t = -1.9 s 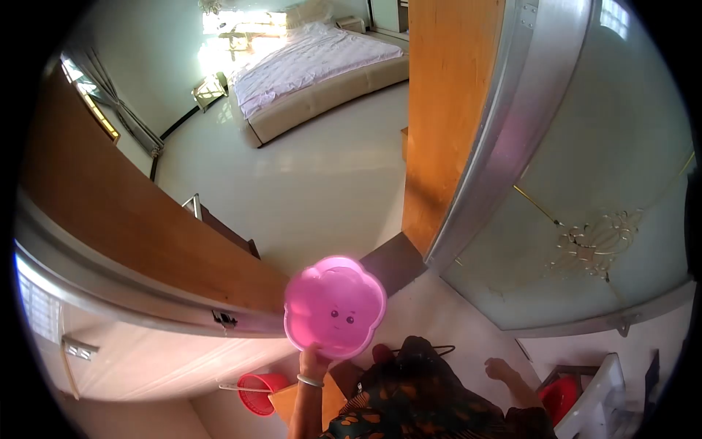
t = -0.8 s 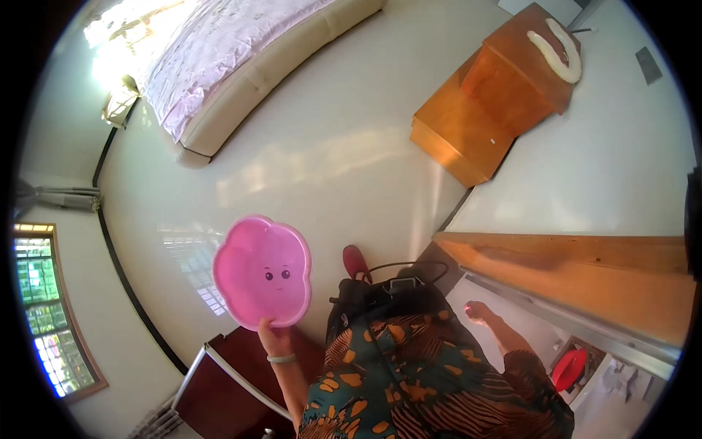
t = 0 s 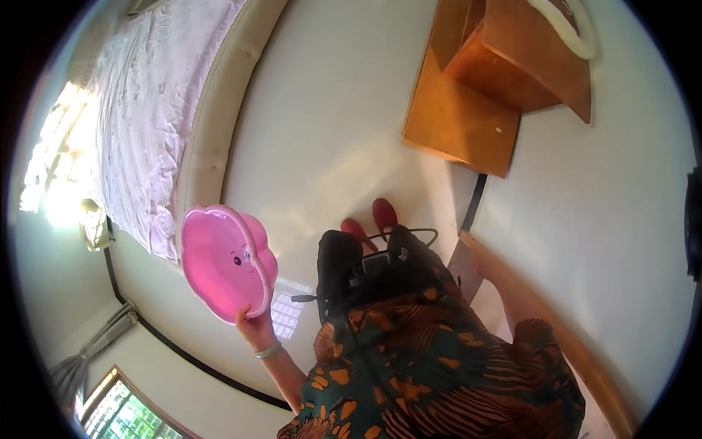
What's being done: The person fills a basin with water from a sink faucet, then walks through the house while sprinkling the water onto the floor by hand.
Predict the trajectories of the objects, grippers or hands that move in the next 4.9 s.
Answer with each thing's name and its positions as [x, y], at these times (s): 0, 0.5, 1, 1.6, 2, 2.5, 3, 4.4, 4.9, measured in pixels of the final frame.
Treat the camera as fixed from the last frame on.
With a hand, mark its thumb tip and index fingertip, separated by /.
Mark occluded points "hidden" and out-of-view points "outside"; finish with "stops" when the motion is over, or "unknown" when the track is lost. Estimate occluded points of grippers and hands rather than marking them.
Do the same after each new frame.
pink flower-shaped plastic basin: [228, 264] [179, 118] [207, 10] outside outside hidden hidden hidden hidden
left hand: [247, 305]/[241, 287] [171, 154]/[178, 150] [189, 30]/[195, 36] outside outside unknown
right hand: [476, 261]/[477, 262] [412, 250]/[411, 250] [325, 221]/[324, 224] outside outside/[357, 0] outside outside unknown

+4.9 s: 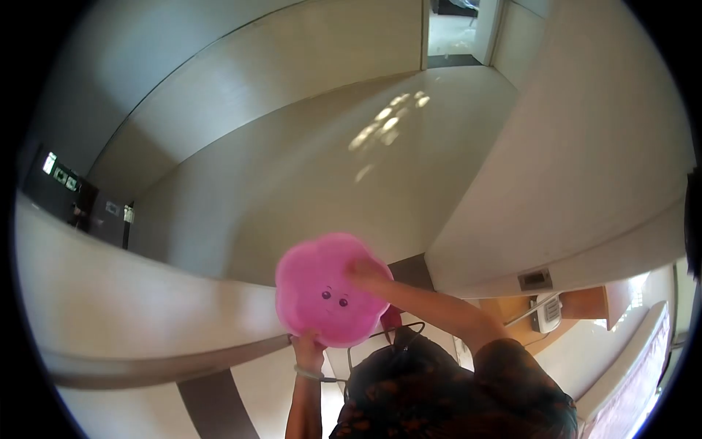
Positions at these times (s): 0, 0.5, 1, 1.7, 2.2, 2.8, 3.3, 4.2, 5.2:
pink flower-shaped plastic basin: [331, 290] [343, 186] [354, 127] [400, 53] [427, 31] [451, 22] [462, 15] [461, 4] outside
left hand: [321, 332]/[315, 326] [317, 211]/[320, 208] [328, 143]/[328, 140] [384, 56]/[384, 57] [413, 31]/[413, 32] [441, 21]/[441, 22] [454, 14]/[455, 15] [455, 3]/[455, 4] outside
right hand: [342, 276]/[346, 269] [384, 133]/[379, 134] [404, 60]/[399, 58] [412, 46]/[409, 50] [475, 21]/[473, 20] [478, 19]/[476, 20] [465, 8]/[463, 8] outside outside

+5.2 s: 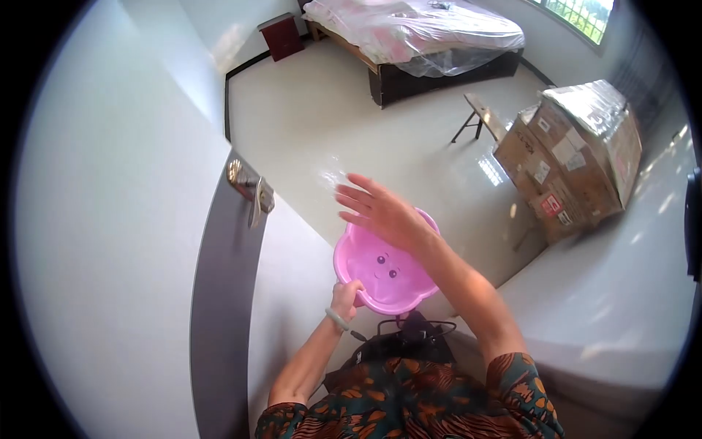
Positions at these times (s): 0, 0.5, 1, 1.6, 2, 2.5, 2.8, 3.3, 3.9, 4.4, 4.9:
pink flower-shaped plastic basin: [386, 264] [376, 163] [346, 101] [318, 67] [307, 53] [328, 47] [351, 42] [396, 43] [425, 42] [432, 51] [444, 83]
left hand: [361, 286]/[364, 281] [355, 188]/[357, 187] [330, 117]/[330, 118] [306, 77]/[307, 78] [297, 60]/[297, 62] [310, 50]/[312, 51] [332, 42]/[334, 43] [377, 40]/[378, 41] [406, 36]/[406, 37] [415, 41]/[416, 42] [431, 64]/[434, 72]
right hand: [377, 187]/[353, 182] [395, 163]/[394, 169] [349, 49]/[343, 54] [299, 8]/[293, 14] [316, 46]/[316, 52] [360, 11]/[360, 10] [387, 14]/[386, 16] [434, 23]/[430, 22] [430, 50]/[429, 55] [448, 67]/[447, 68] [287, 140]/[285, 141]

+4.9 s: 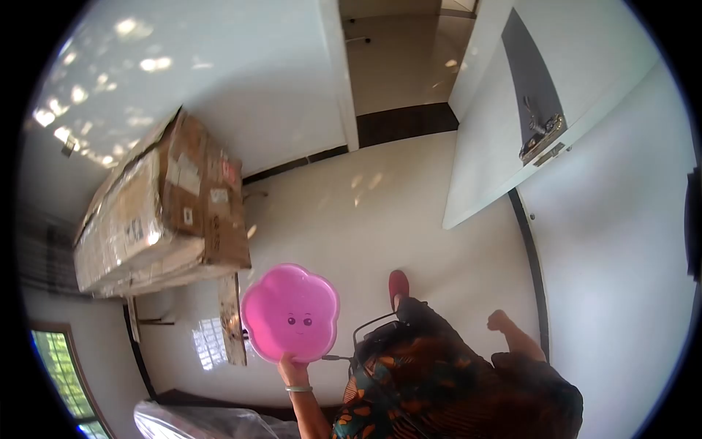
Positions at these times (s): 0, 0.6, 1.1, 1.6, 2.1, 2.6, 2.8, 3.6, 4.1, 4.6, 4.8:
pink flower-shaped plastic basin: [290, 314] [367, 137] [406, 53] [403, 18] [405, 4] outside outside [502, 3] [516, 4] [523, 6] [527, 3]
left hand: [292, 352]/[292, 341] [347, 155]/[348, 157] [390, 57]/[390, 59] [391, 20]/[392, 22] [393, 4]/[393, 4] outside outside outside [509, 0]/[509, 1] [515, 2]/[515, 3] outside/[521, 1]
right hand: [490, 324]/[492, 325] [460, 186]/[458, 188] [458, 193]/[460, 198] [467, 112]/[468, 114] [458, 30]/[458, 33] outside outside [515, 4]/[513, 4] [517, 11]/[516, 11] [540, 6]/[539, 5] [534, 6]/[533, 6]

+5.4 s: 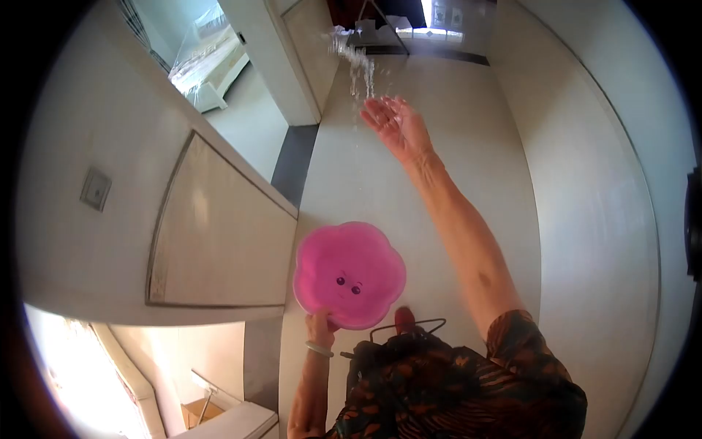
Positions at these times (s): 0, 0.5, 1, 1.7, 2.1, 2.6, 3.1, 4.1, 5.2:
pink flower-shaped plastic basin: [349, 275] [342, 137] [331, 86] [279, 80] [242, 83] [219, 86] [207, 82] [194, 79] [154, 104]
left hand: [328, 308]/[330, 303] [322, 157]/[323, 157] [315, 98]/[314, 97] [272, 88]/[273, 88] [239, 92]/[240, 93] [216, 94]/[216, 95] [202, 88]/[202, 89] [187, 86]/[188, 87] [153, 108]/[153, 109]
right hand: [393, 100]/[388, 100] [359, 143]/[358, 146] [395, 49]/[391, 50] [255, 51]/[250, 56] [248, 79]/[249, 83] [203, 58]/[201, 63] [217, 82]/[215, 85] [203, 71]/[201, 72] [140, 95]/[141, 99]

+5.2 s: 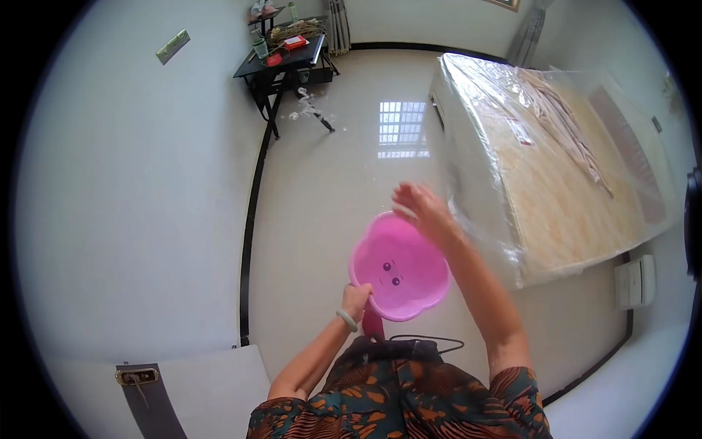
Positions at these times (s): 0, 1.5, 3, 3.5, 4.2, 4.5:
pink flower-shaped plastic basin: [399, 267] [371, 70] [396, 23] [406, 18] [413, 19] [413, 23]
left hand: [371, 289]/[372, 288] [355, 76]/[356, 78] [384, 22]/[384, 23] [394, 16]/[394, 17] [401, 17]/[402, 19] [400, 20]/[401, 22]
right hand: [413, 189]/[402, 188] [381, 12]/[375, 15] [407, 26]/[403, 25] [427, 11]/[424, 12] [440, 2]/[439, 3] [426, 62]/[426, 62]

